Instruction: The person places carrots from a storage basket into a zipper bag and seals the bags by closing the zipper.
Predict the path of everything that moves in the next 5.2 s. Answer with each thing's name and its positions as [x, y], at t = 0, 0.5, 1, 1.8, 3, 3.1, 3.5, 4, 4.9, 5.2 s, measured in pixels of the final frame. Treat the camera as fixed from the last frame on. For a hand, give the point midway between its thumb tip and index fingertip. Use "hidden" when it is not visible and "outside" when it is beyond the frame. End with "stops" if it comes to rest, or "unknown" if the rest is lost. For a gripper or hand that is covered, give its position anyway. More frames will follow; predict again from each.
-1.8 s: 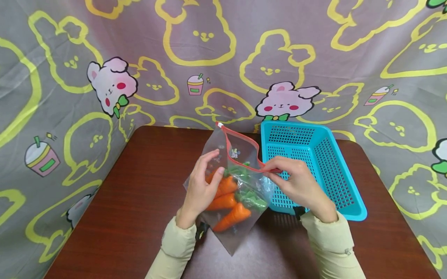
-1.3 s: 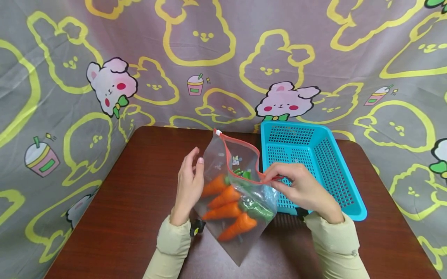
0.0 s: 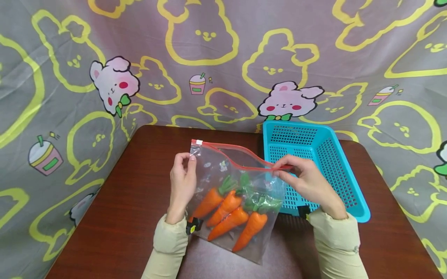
clear zipper bag of carrots: [234, 198] [233, 197] [233, 196] [231, 196] [232, 203] [232, 203] [232, 203] [230, 204] [223, 205] [222, 206]
right hand: [273, 173] [276, 162] [275, 158] [275, 161] [276, 164] [277, 164] [277, 164] [278, 163] [205, 163] [193, 159]

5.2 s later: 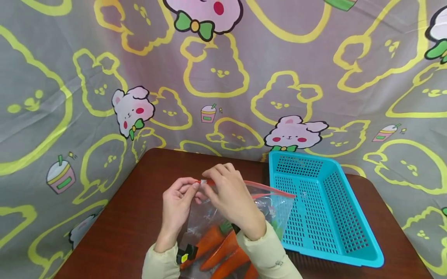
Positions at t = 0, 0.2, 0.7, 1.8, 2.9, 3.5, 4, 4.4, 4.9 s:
left hand: [198, 185] [198, 185] [200, 186] [197, 185] [193, 183] [187, 182] [185, 181] [183, 180] [181, 180]
right hand: [201, 183] [200, 185] [200, 186] [199, 186] [198, 185] [202, 184] [207, 183] [210, 182] [213, 182]

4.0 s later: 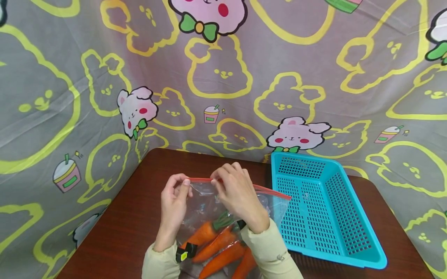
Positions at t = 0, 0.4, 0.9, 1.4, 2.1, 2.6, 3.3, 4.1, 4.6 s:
left hand: [188, 181] [187, 180] [184, 180] [180, 178] [176, 178] [175, 177] [173, 176] stops
right hand: [211, 183] [214, 182] [217, 182] [222, 180] [230, 179] [236, 179] [243, 178] [252, 177] [257, 177]

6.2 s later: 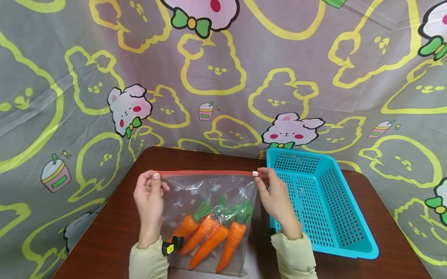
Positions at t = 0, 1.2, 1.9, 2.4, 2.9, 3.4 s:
clear zipper bag of carrots: [207, 220] [202, 211] [211, 206] [211, 208] [212, 210] [212, 206]
left hand: [158, 174] [154, 172] [164, 189] [170, 194] [170, 196] [173, 196]
right hand: [256, 175] [238, 188] [246, 187] [245, 189] [239, 200] [239, 197]

